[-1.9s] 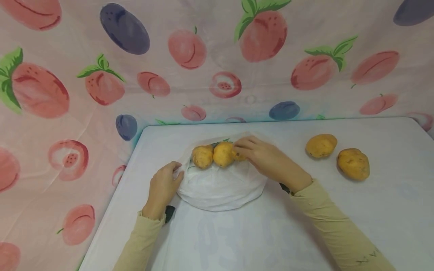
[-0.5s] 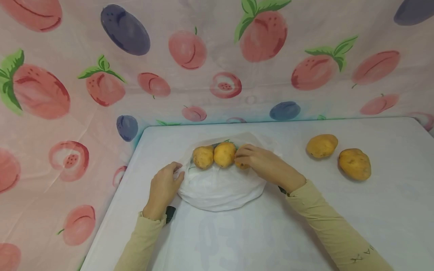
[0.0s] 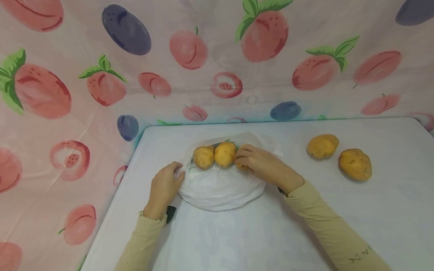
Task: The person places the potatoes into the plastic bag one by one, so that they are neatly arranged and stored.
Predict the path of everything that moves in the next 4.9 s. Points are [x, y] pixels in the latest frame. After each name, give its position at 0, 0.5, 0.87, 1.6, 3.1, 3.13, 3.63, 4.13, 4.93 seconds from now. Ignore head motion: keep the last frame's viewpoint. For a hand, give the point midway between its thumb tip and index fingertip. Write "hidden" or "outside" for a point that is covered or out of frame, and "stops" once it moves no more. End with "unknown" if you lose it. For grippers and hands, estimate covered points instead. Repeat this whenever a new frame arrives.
right hand: [243, 167] [244, 165] [253, 160] [277, 152] [311, 149] [311, 149] [312, 147] [313, 146] [310, 148]

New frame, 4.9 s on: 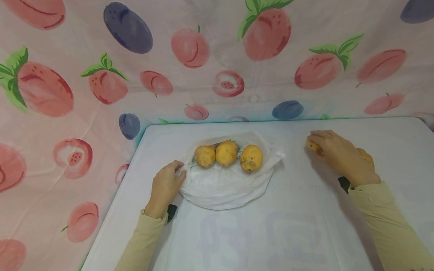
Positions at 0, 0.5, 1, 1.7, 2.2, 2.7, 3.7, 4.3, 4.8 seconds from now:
yellow potato: [322, 143] [318, 142] [310, 139] [294, 139] [277, 140] [261, 141] [227, 157] [218, 163] [211, 169]
right hand: [313, 148] [309, 146] [302, 142] [286, 142] [271, 143] [254, 145] [221, 159] [212, 166] [205, 172]

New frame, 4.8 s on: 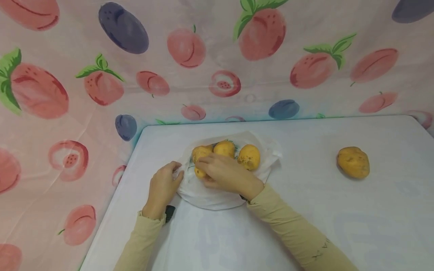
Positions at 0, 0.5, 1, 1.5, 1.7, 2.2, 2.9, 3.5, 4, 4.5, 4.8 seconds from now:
yellow potato: [209, 169] [205, 173] [201, 175] stops
right hand: [203, 172] [197, 175] [193, 178] [190, 177] [190, 178] [194, 175] [218, 172] [236, 168] [254, 166] [271, 162] [282, 159]

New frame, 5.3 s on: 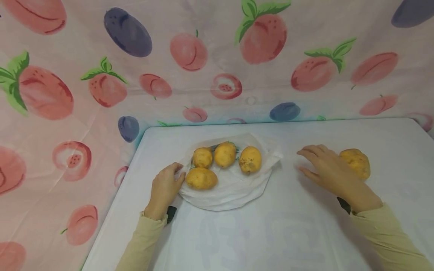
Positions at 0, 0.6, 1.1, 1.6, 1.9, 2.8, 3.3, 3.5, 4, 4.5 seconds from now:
yellow potato: [355, 163] [355, 163] [355, 163] [354, 164] [354, 163] [345, 157] [330, 154] [324, 154] [307, 149] [292, 147]
right hand: [299, 162] [319, 161] [333, 166] [341, 167] [342, 166] [333, 160] [320, 157] [314, 157] [299, 153] [284, 150]

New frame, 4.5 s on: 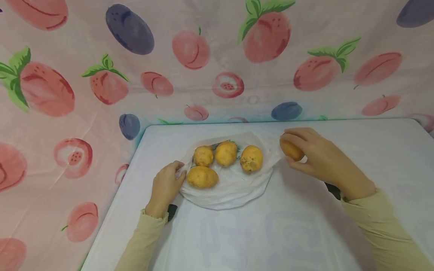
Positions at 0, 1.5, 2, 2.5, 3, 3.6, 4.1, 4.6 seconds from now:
yellow potato: [295, 147] [251, 155] [242, 161] [236, 166] [234, 172] [233, 171] [230, 171] hidden
right hand: [286, 149] [241, 158] [233, 164] [228, 170] [224, 175] [223, 177] [218, 175] unknown

